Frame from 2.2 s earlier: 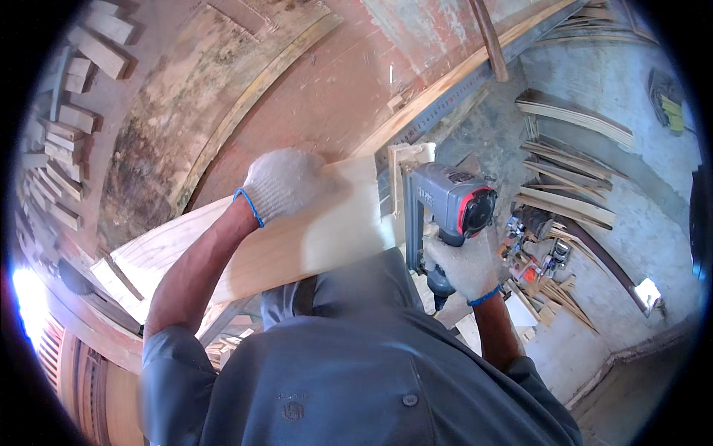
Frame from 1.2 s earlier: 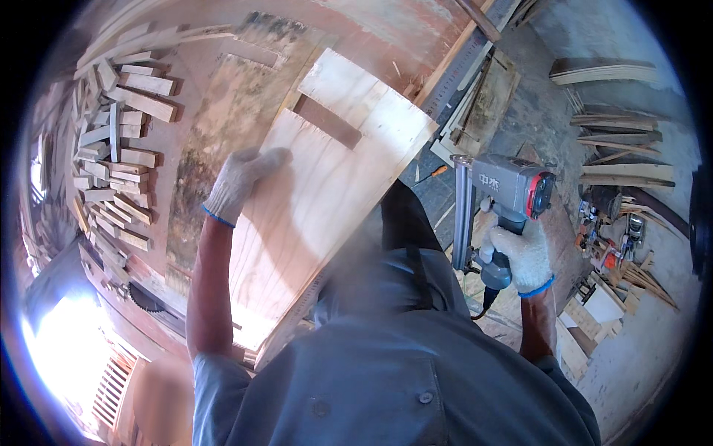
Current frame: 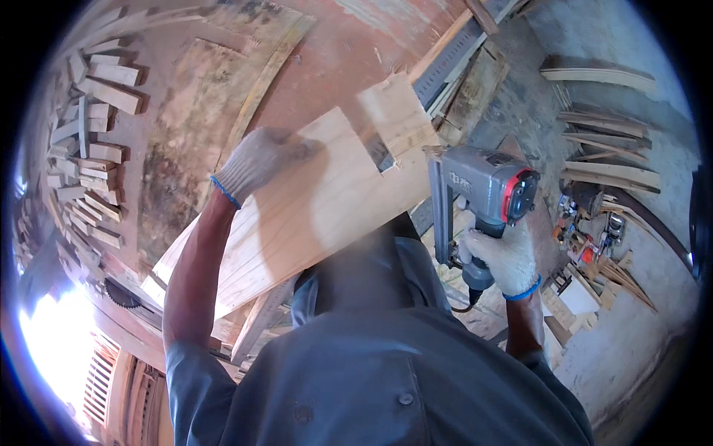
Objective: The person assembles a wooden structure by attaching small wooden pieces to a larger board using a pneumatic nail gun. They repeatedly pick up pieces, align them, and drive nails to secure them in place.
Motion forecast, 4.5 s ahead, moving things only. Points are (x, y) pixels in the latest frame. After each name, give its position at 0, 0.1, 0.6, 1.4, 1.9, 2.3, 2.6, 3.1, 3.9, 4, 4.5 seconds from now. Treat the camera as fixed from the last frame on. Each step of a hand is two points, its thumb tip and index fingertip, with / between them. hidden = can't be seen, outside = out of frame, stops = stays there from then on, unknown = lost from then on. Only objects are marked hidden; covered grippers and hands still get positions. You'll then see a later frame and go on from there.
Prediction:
grey and red pneumatic nail gun: (485, 187) (493, 183) (455, 118) (440, 56) (479, 72) (498, 90) (487, 92) (476, 92) (475, 104) (478, 105) (481, 105)
notched plywood board: (306, 212) (309, 203) (249, 166) (263, 243) (274, 234) stops
short wooden block: (106, 152) (106, 152) (106, 152) (106, 152) (103, 154) (138, 130) (159, 138) (161, 127) (177, 136) (177, 142) (175, 148)
left hand: (310, 145)/(296, 152) (304, 142)/(288, 152) (213, 110)/(207, 131) (269, 207)/(256, 215) (128, 151)/(124, 155) (159, 159)/(150, 144) (134, 115)/(126, 123) (142, 102)/(131, 112) (148, 158)/(152, 133) (145, 164)/(151, 138) (136, 162)/(144, 146)
right hand: (470, 240)/(466, 215) (475, 232)/(476, 228) (453, 177)/(457, 186) (439, 131)/(436, 109) (467, 143)/(460, 126) (486, 158)/(481, 136) (471, 161)/(467, 145) (455, 162)/(452, 157) (452, 168)/(444, 145) (452, 166)/(447, 146) (451, 169)/(448, 157)

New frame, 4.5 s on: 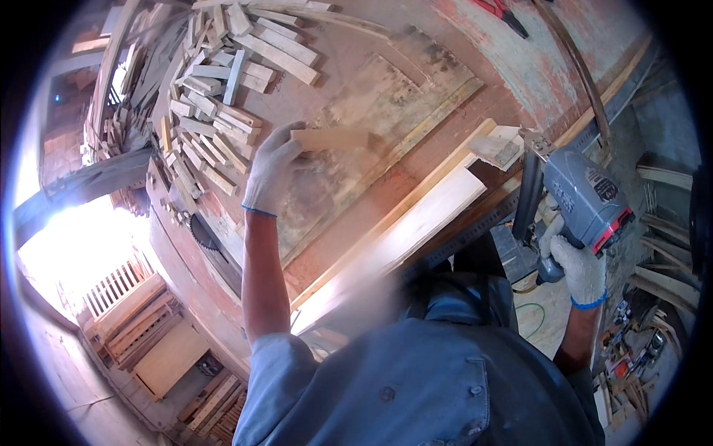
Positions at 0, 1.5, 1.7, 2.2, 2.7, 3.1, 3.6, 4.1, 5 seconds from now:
grey and red pneumatic nail gun: (584, 201) (510, 187) (507, 192) (497, 210) (497, 215) (503, 218) (518, 210) (598, 280) (534, 286)
notched plywood board: (396, 241) (417, 199) (419, 194) (411, 192) (410, 192) (412, 196) (407, 192) (417, 221) (417, 224)
short wooden block: (330, 139) (485, 105) (481, 104) (470, 107) (468, 109) (467, 111) (449, 101) (518, 158) (518, 168)
left hand: (298, 136)/(304, 125) (487, 107)/(485, 85) (483, 100)/(476, 79) (478, 92)/(462, 85) (479, 86)/(464, 81) (484, 109)/(468, 85) (456, 86)/(448, 67) (511, 122)/(498, 120) (513, 134)/(503, 133)
right hand: (551, 242)/(551, 233) (488, 234)/(505, 207) (483, 242)/(503, 210) (477, 261)/(492, 224) (492, 260)/(489, 224) (499, 249)/(492, 219) (497, 254)/(517, 210) (564, 310)/(575, 278) (522, 320)/(523, 283)

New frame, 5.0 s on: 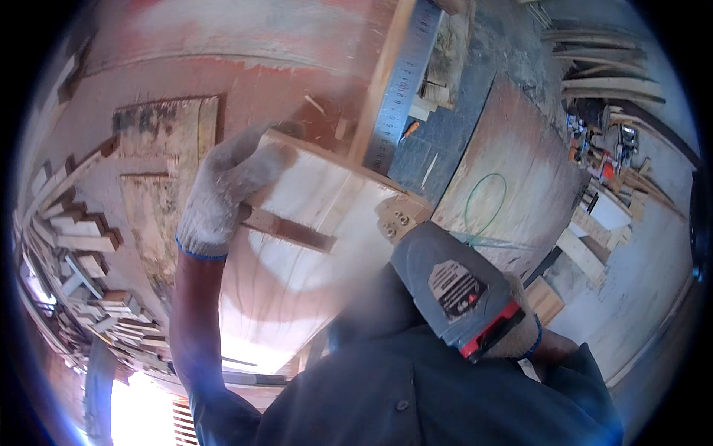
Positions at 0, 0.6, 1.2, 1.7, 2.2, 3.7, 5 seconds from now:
grey and red pneumatic nail gun: (451, 288) (449, 275) (444, 263) (464, 227) (463, 212) (476, 193) (487, 189)
notched plywood board: (295, 273) (298, 269) (295, 267) (306, 274) (324, 273) (352, 282) (320, 258)
left hand: (283, 151)/(289, 130) (291, 141)/(298, 128) (292, 148)/(300, 133) (334, 150)/(338, 127) (359, 147)/(361, 132) (352, 143)/(340, 125) (271, 270)/(274, 271)
right hand: (452, 340)/(435, 292) (450, 329)/(431, 283) (448, 322)/(437, 286) (446, 284)/(460, 256) (452, 270)/(459, 260) (452, 252)/(453, 225) (467, 251)/(475, 253)

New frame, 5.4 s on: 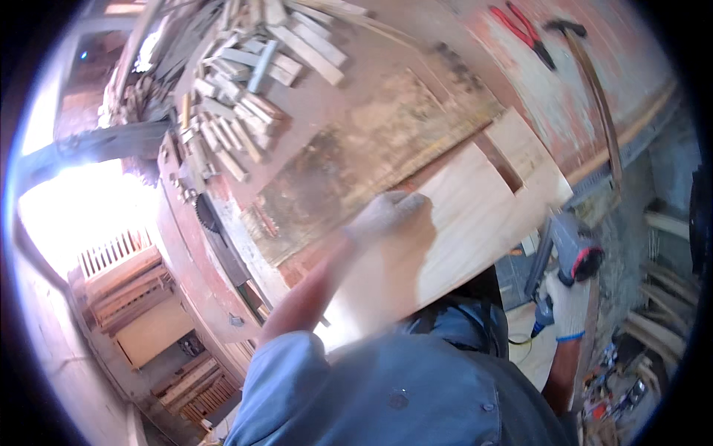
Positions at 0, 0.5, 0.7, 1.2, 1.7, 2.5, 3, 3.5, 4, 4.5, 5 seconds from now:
grey and red pneumatic nail gun: (570, 248) (574, 251) (575, 251) (581, 256) (582, 256) (576, 257) (557, 269) (558, 277) (556, 285) (537, 297) (538, 300)
notched plywood board: (440, 240) (442, 242) (442, 242) (442, 242) (442, 242) (442, 242) (443, 229) (445, 226) (458, 225) stops
short wooden block: hidden hidden hidden hidden (226, 66) (432, 150) (435, 150) (457, 157) (493, 169) (528, 182) (521, 183)
left hand: (417, 201)/(415, 205) (270, 107)/(264, 107) (266, 87)/(257, 86) (245, 83)/(231, 93) (246, 75)/(243, 64) (400, 175)/(398, 147) (411, 174)/(412, 159) (463, 159)/(465, 158) (515, 149)/(512, 162) (521, 151)/(517, 166) (508, 145)/(502, 161)
right hand: (549, 277)/(549, 290) (553, 278)/(557, 282) (553, 281)/(557, 281) (557, 280)/(568, 262) (558, 276)/(568, 259) (544, 283)/(549, 279) (531, 289)/(539, 286) (528, 296)/(535, 290) (524, 306)/(532, 294) (505, 323)/(514, 303) (528, 318)/(519, 304)

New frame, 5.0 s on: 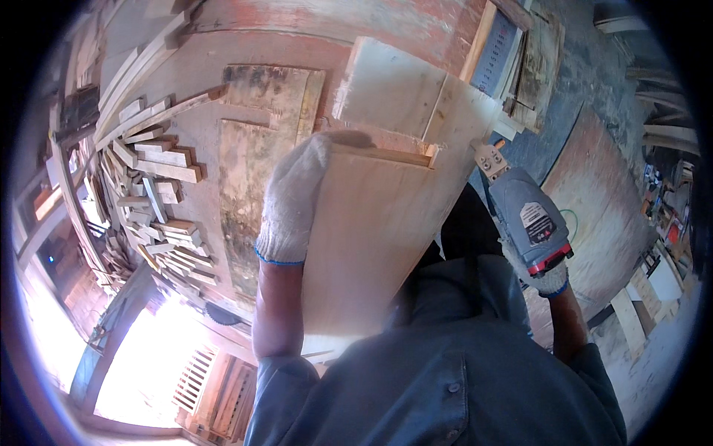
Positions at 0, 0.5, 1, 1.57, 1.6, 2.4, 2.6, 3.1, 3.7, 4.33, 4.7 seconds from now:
grey and red pneumatic nail gun: (527, 217) (525, 221) (524, 222) (524, 219) (524, 219) (525, 253) (512, 252) (513, 239) (528, 238) (521, 217) (512, 207)
notched plywood board: (373, 217) (372, 217) (372, 218) (373, 214) (373, 215) (405, 230) (409, 233) (404, 232) (429, 237) (430, 241) (424, 242)
short wooden block: (381, 155) (382, 155) (380, 154) (377, 151) (377, 152) (419, 160) hidden hidden hidden hidden hidden
left hand: (318, 142)/(348, 142) (325, 141)/(354, 143) (354, 163)/(355, 140) (348, 152)/(353, 137) (349, 150)/(354, 137) (398, 157)/(400, 164) (400, 160)/(403, 162) (395, 156)/(389, 141) (425, 171)/(424, 161) (417, 160)/(418, 150) (401, 153)/(408, 142)
right hand: (522, 248)/(509, 231) (516, 261)/(508, 236) (540, 224)/(509, 223) (516, 258)/(505, 232) (513, 259)/(503, 233) (505, 304)/(511, 276) (494, 304)/(505, 273) (495, 288)/(504, 273) (510, 288)/(508, 276) (496, 269)/(507, 241) (487, 261)/(503, 236)

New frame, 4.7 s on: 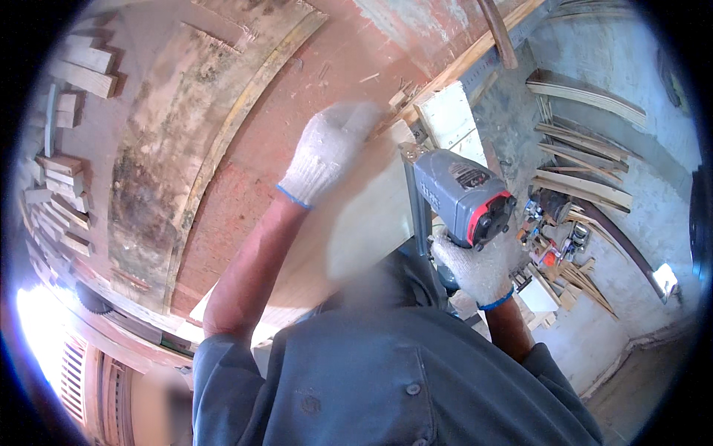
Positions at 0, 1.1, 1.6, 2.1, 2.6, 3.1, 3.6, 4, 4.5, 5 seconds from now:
grey and red pneumatic nail gun: (460, 195) (472, 197) (510, 177) (468, 148) (447, 161) (436, 148) (446, 149) (454, 157) stops
notched plywood board: (345, 223) (339, 225) (281, 253) (268, 277) (265, 279) stops
short wooden block: hidden hidden (352, 146) (354, 143) (350, 139) (350, 139) (350, 139) (350, 139) (346, 132) (347, 129)
long thin wooden strip: outside outside outside outside outside (136, 107) (142, 117) (183, 185) (249, 200) (255, 195)
left hand: (374, 120)/(371, 115) (300, 203)/(294, 186) (219, 300)/(201, 314) (267, 296)/(250, 277) outside (174, 227)/(170, 227) (157, 142)/(139, 125) (176, 225)/(174, 171) (230, 261)/(225, 217) (238, 263)/(226, 226)
right hand: (433, 241)/(444, 220) (446, 236)/(449, 237) (480, 227)/(482, 231) (439, 212)/(441, 197) (418, 215)/(425, 200) (418, 206)/(420, 196) (418, 209)/(424, 200) (412, 212)/(416, 197) (397, 212)/(397, 174) (396, 210)/(396, 168)

